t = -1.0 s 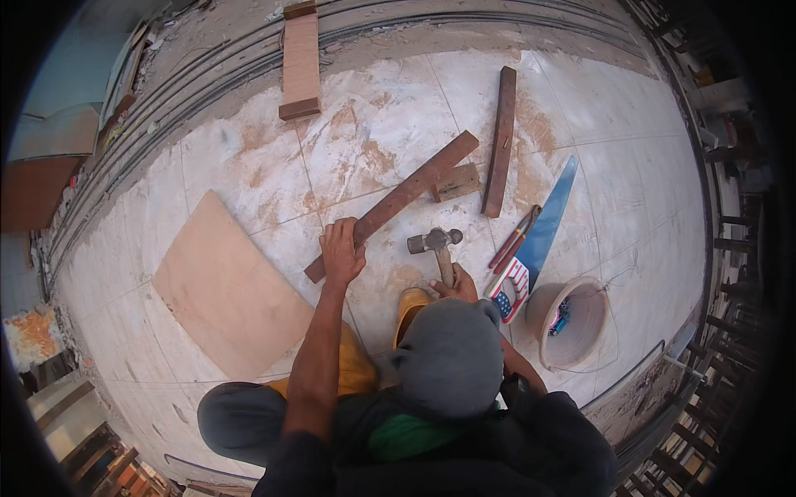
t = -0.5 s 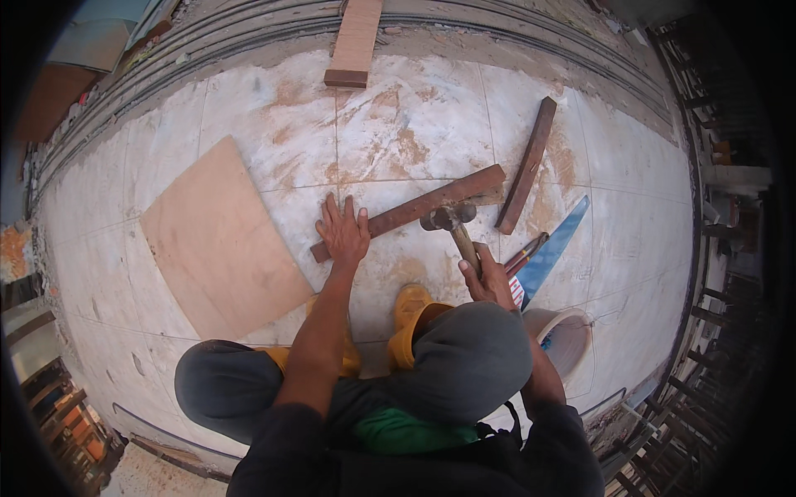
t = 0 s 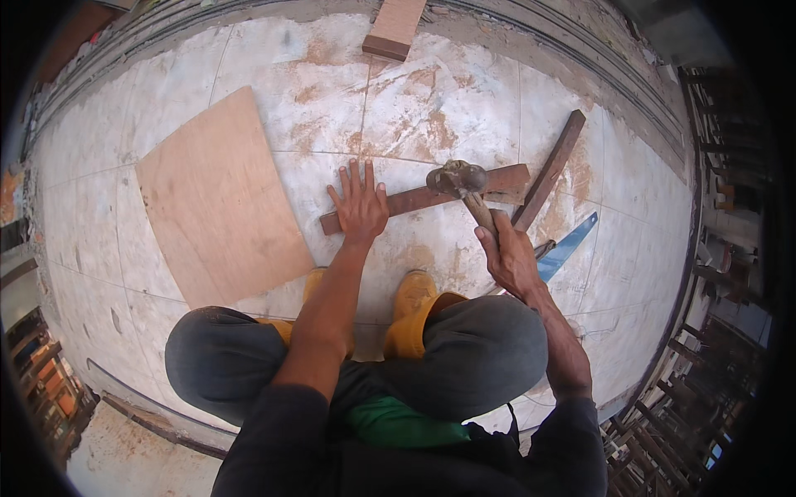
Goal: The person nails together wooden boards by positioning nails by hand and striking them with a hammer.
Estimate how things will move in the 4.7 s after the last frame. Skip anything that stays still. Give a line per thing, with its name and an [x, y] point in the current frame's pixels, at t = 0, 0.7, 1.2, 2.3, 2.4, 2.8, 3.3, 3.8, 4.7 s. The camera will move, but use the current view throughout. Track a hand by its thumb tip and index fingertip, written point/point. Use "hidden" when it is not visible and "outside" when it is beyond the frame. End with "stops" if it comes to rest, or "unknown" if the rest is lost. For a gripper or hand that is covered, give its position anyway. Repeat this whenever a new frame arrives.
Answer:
long dark brown wooden board: [423, 198] [417, 196] [418, 197] [420, 200] [422, 201] [418, 196] [431, 190] [423, 172] [427, 164]
ball-peen hammer with wooden handle: [473, 201] [520, 185] [528, 190] [475, 204] [486, 201] [456, 209] [433, 243] [437, 261] [437, 261]
left hand: [378, 183]/[365, 160] [373, 186]/[360, 163] [371, 186]/[357, 163] [379, 182]/[366, 158] [375, 180]/[362, 156] [367, 185]/[354, 162] [381, 199]/[368, 170] [403, 200]/[395, 190] [424, 115]/[416, 95]
right hand: [480, 232]/[489, 209] [496, 218]/[512, 192] [497, 218]/[515, 196] [487, 230]/[497, 225] [492, 224]/[502, 219] [461, 238]/[475, 234] [434, 266]/[432, 270] [474, 260]/[491, 258] [484, 262]/[495, 261]

